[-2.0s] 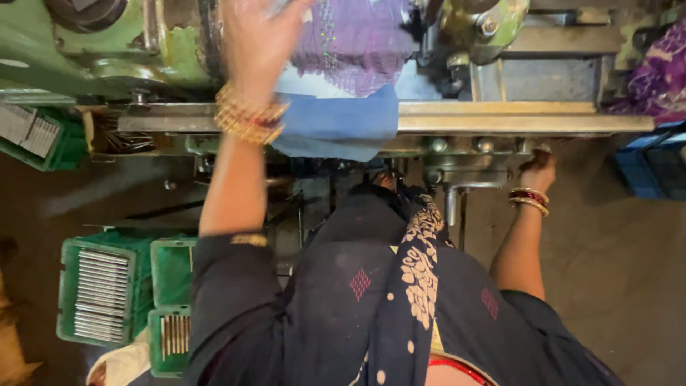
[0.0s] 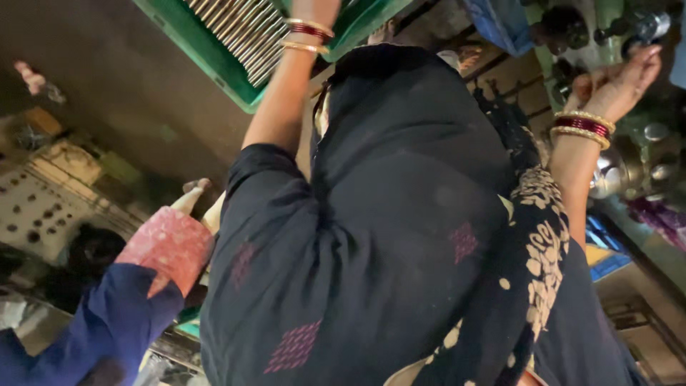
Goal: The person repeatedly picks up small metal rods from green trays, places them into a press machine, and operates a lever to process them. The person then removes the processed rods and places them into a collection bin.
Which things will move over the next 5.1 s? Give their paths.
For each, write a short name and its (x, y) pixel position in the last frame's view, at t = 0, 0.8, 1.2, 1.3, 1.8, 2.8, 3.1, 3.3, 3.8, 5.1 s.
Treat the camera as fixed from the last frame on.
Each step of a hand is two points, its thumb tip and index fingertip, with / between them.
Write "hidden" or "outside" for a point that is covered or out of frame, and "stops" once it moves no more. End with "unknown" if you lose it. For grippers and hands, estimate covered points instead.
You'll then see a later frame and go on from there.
steel rod: hidden (271, 46) outside outside outside outside outside outside outside outside
round metal collar: hidden hidden hidden hidden outside outside outside (558, 18) outside outside
small hex key: hidden hidden hidden hidden outside hidden hidden hidden (597, 2) (558, 68)
right hand: (668, 45)/(644, 48) outside outside outside outside outside outside/(495, 13) outside/(491, 28) outside (555, 58)/(545, 52)

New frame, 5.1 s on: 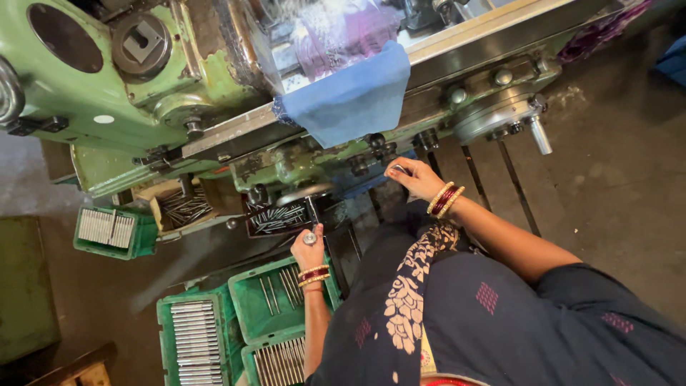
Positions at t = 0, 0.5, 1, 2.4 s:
steel rod: (310, 239) (305, 251) (309, 243) outside
small hex key: (400, 168) (385, 173) (395, 172) hidden
left hand: (320, 224)/(312, 243) (315, 234)/(308, 255) (319, 228)/(311, 246) outside
right hand: (391, 173)/(388, 176) (376, 178)/(375, 182) (384, 177)/(383, 179) outside

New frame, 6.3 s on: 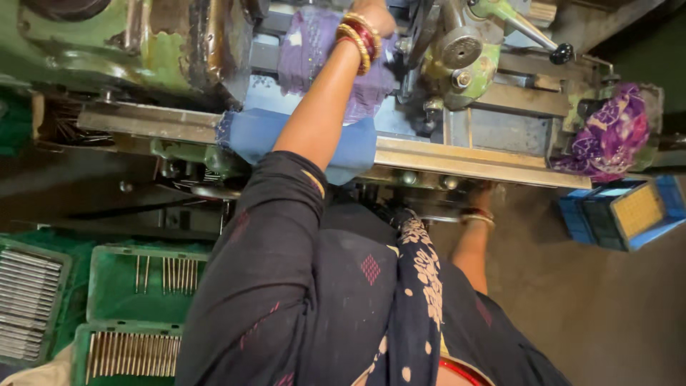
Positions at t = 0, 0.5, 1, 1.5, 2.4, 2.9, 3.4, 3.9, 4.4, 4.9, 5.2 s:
steel rod: hidden (127, 181) (162, 296) (169, 241) (198, 226) (178, 262) (240, 273) (275, 315) (287, 287) (265, 227) (252, 232)
round metal collar: hidden (96, 154) (132, 276) (138, 218) (172, 194) (146, 241) (207, 258) (247, 309) (255, 274) (241, 202) (233, 216)
dark flat metal gauge: hidden hidden hidden (209, 161) (191, 228) (177, 252) (231, 266) (269, 310) (280, 278) (268, 227) (256, 230)
left hand: (388, 14)/(382, 9) (112, 159)/(106, 156) (131, 283)/(139, 277) (136, 230)/(151, 222) (169, 205)/(196, 197) (156, 234)/(171, 239) (211, 243)/(219, 267) (250, 289)/(261, 312) (266, 258)/(270, 278) (259, 197)/(274, 198) (250, 206)/(268, 210)
right hand: (504, 175)/(499, 174) (500, 119)/(508, 112) unknown

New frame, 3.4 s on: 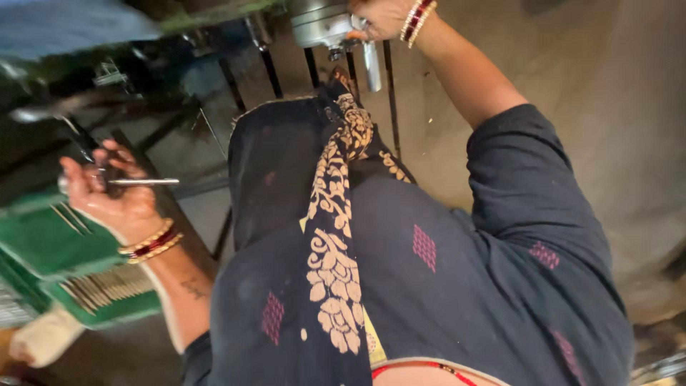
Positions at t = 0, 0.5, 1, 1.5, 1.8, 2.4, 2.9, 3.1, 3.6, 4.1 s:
steel rod: (129, 182) (189, 210) (187, 179) (105, 124) (74, 140) outside (13, 142) (1, 150) outside (76, 184)
round metal collar: (65, 183) (140, 221) (129, 182) (34, 100) (24, 125) outside outside outside outside (24, 171)
small hex key: hidden hidden hidden hidden hidden (42, 71) (83, 155) (97, 144) hidden hidden
dark flat metal gauge: (107, 180) (172, 211) (168, 174) (91, 123) (73, 134) (55, 149) (40, 161) (56, 149) (50, 201) hidden
left hand: (58, 164)/(89, 187) (134, 198)/(159, 218) (133, 158)/(152, 180) (51, 84)/(82, 78) (29, 104)/(71, 99) outside outside outside outside (29, 176)/(43, 170)

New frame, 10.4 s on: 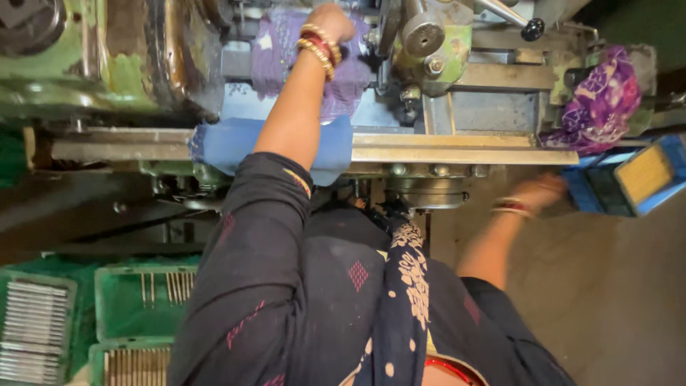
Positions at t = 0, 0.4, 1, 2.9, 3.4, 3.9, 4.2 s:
steel rod: hidden hidden hidden (191, 368) outside (178, 265) (234, 241)
steel handwheel with crank handle: (424, 193) (424, 193) (424, 193) (424, 193) (412, 198) (399, 203) (408, 201)
left hand: (347, 24)/(339, 22) (264, 34)/(246, 26) (221, 225)/(206, 221) (199, 367)/outside outside (175, 244)/(179, 244) (236, 220)/(246, 222)
right hand: (550, 170)/(551, 169) (511, 192)/(516, 191) (279, 214)/(280, 213) (298, 167)/(304, 171) unknown

